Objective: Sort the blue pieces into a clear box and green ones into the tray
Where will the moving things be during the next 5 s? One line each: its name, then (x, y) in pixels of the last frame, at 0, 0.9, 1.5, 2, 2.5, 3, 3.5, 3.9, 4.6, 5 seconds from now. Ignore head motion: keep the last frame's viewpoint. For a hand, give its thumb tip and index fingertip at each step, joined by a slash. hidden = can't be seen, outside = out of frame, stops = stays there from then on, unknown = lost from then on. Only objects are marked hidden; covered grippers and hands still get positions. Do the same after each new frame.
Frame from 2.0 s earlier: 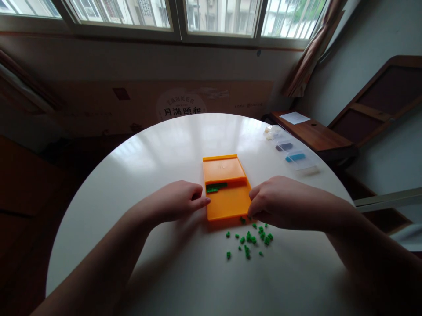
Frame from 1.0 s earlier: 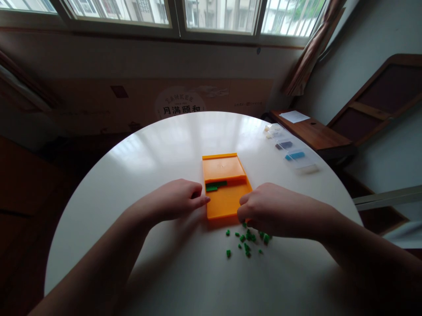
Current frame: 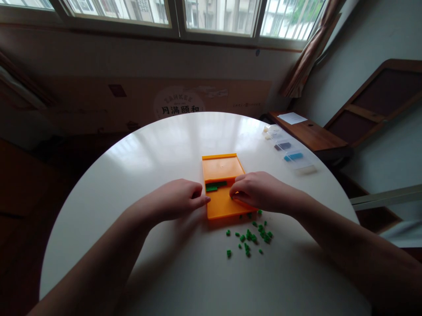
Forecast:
small green piece: (233, 197) (223, 191) (219, 190) stops
small green piece: (259, 212) (259, 212) (259, 212) (259, 212) (259, 212) (259, 212) (260, 210) (261, 209) (237, 193) (234, 200)
right hand: (239, 196)/(237, 203) (227, 191)/(225, 193) (226, 192)/(221, 194) (225, 191)/(221, 194) (227, 190)/(222, 192) (276, 203)/(270, 210) (265, 206)/(265, 209) (269, 205)/(269, 210) (240, 191)/(242, 195) (240, 200)/(237, 201)

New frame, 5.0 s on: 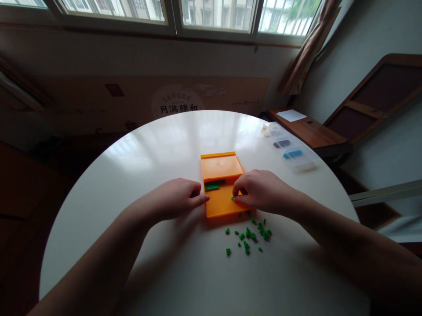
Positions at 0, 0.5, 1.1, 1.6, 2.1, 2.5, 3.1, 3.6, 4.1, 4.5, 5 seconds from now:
small green piece: hidden hidden hidden (253, 235) (253, 235) (253, 235) (253, 235) (254, 234) (229, 192) (223, 197) (223, 189)
right hand: (239, 198)/(236, 199) (236, 197)/(232, 199) (233, 195)/(230, 196) (245, 209)/(239, 214) (265, 230)/(257, 242) (269, 220)/(264, 232) (263, 230)/(265, 238) (265, 228)/(268, 238) (234, 193)/(233, 196) (231, 195)/(229, 202) (228, 189)/(225, 193)

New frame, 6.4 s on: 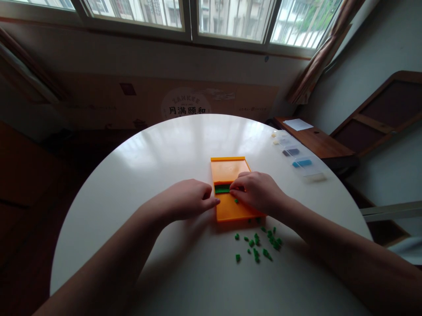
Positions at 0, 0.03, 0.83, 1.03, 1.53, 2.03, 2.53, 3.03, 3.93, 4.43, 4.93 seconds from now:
small green piece: (251, 243) (251, 243) (251, 243) (251, 243) (252, 242) (250, 237) (241, 194) (238, 196) (233, 192) stops
right hand: (233, 191)/(232, 193) (233, 191)/(232, 193) (250, 221)/(254, 231) (261, 230)/(268, 241) (260, 235)/(270, 247) (257, 232)/(262, 240) (246, 193)/(243, 198) (242, 195)/(240, 197) (237, 193)/(236, 195) (234, 191)/(234, 194) (239, 191)/(237, 193)

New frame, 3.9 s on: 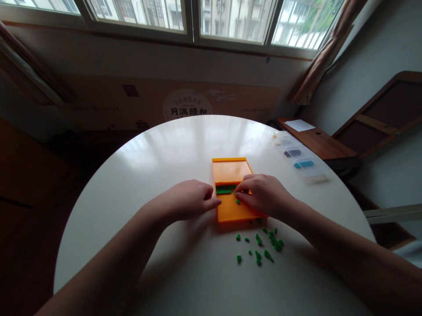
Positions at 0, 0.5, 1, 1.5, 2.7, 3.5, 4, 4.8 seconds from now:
small green piece: (237, 202) (237, 202) (237, 202) (238, 200) (235, 192) stops
right hand: (238, 193)/(237, 196) (235, 192)/(236, 195) (240, 192)/(238, 194) (243, 196)/(239, 198) (238, 191)/(238, 193) (238, 190)/(238, 193) (256, 202)/(253, 206) (266, 231)/(270, 242)

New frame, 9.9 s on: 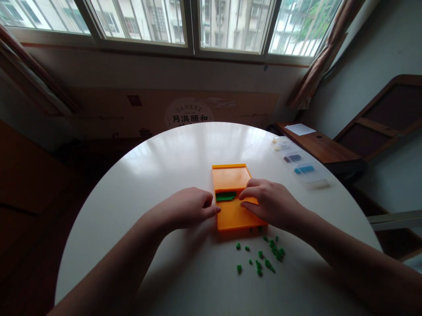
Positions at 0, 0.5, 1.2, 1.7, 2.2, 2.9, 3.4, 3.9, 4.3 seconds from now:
right hand: (245, 202)/(240, 202) (246, 199)/(240, 200) (245, 199)/(240, 201) (244, 199)/(239, 201) (242, 199)/(238, 201) (249, 200)/(243, 203) (275, 234)/(267, 246) (288, 247)/(281, 259) (285, 248)/(286, 258)

